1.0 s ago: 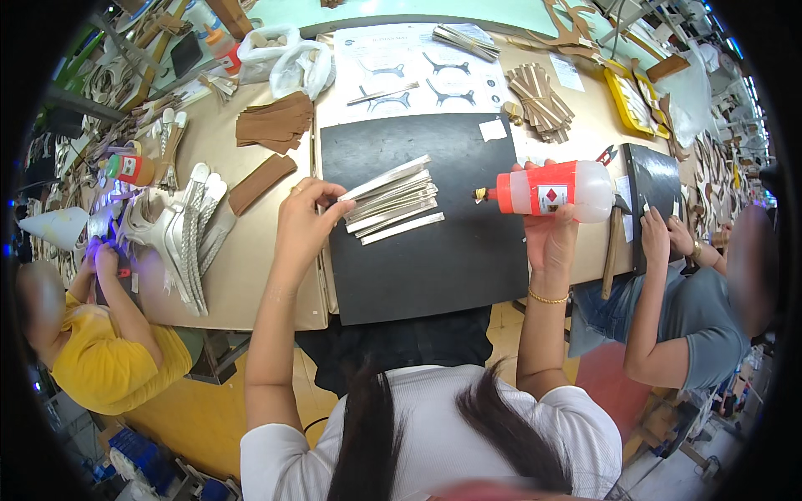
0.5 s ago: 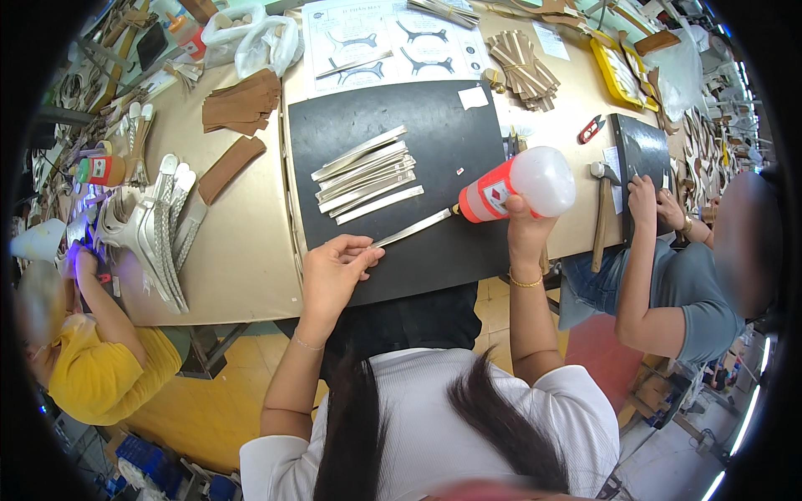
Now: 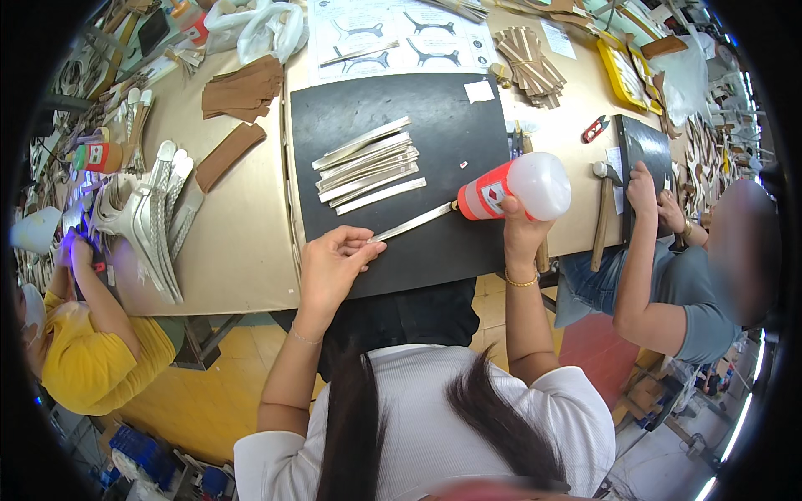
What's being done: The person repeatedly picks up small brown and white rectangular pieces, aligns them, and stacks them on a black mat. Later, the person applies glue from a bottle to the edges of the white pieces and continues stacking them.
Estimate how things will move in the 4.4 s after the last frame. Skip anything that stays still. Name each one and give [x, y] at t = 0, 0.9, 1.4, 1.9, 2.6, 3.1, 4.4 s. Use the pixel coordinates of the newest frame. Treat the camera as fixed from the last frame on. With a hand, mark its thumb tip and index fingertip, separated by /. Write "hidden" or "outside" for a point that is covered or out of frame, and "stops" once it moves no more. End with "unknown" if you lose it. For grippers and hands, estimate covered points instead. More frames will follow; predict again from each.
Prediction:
glue bottle with red label: [511, 190] [443, 202] [510, 178] [570, 185] [561, 179] [566, 183] [459, 193]
thin white strip: [412, 223] [382, 238] [411, 225] [364, 69] [362, 53] stops
thin white strip: [362, 140] [362, 140] [362, 140] [362, 140] [369, 138] [407, 185] [393, 236]
left hand: [376, 243]/[368, 236] [379, 250]/[372, 235] [377, 246]/[371, 233] [330, 88]/[320, 84] [332, 161]/[322, 150] [365, 208]/[359, 212] [391, 252]/[373, 240]
right hand: [495, 198]/[523, 172] [432, 214]/[445, 180] [539, 191]/[523, 152] [603, 197]/[587, 163] [590, 190]/[572, 155] [596, 198]/[578, 158] [447, 205]/[459, 176]

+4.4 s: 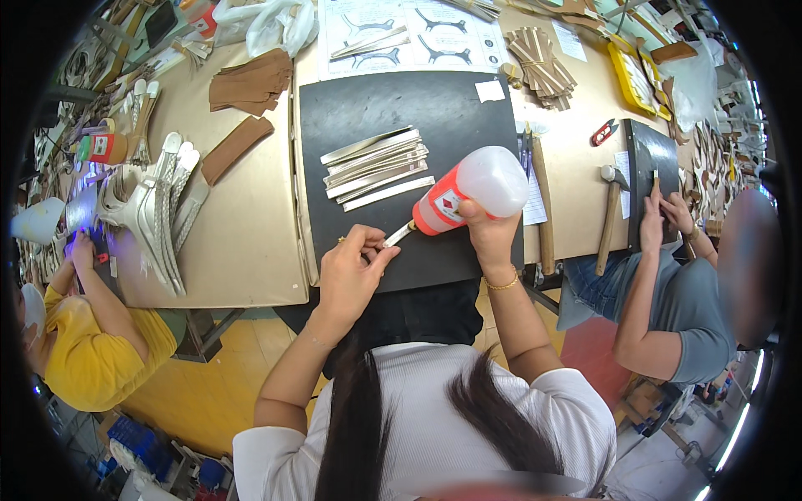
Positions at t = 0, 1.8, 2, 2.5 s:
glue bottle with red label: [467, 193] [560, 180] [565, 184] [526, 193]
thin white strip: [400, 234] [363, 30] stops
thin white strip: [367, 143] [373, 148] [373, 129] [432, 219]
left hand: [397, 250]/[380, 238] [337, 166]/[328, 160] [339, 158]/[329, 156] [394, 241]/[386, 240]
right hand: [455, 204]/[467, 176] [598, 188]/[575, 155] [600, 197]/[577, 159] [510, 201]/[541, 174]

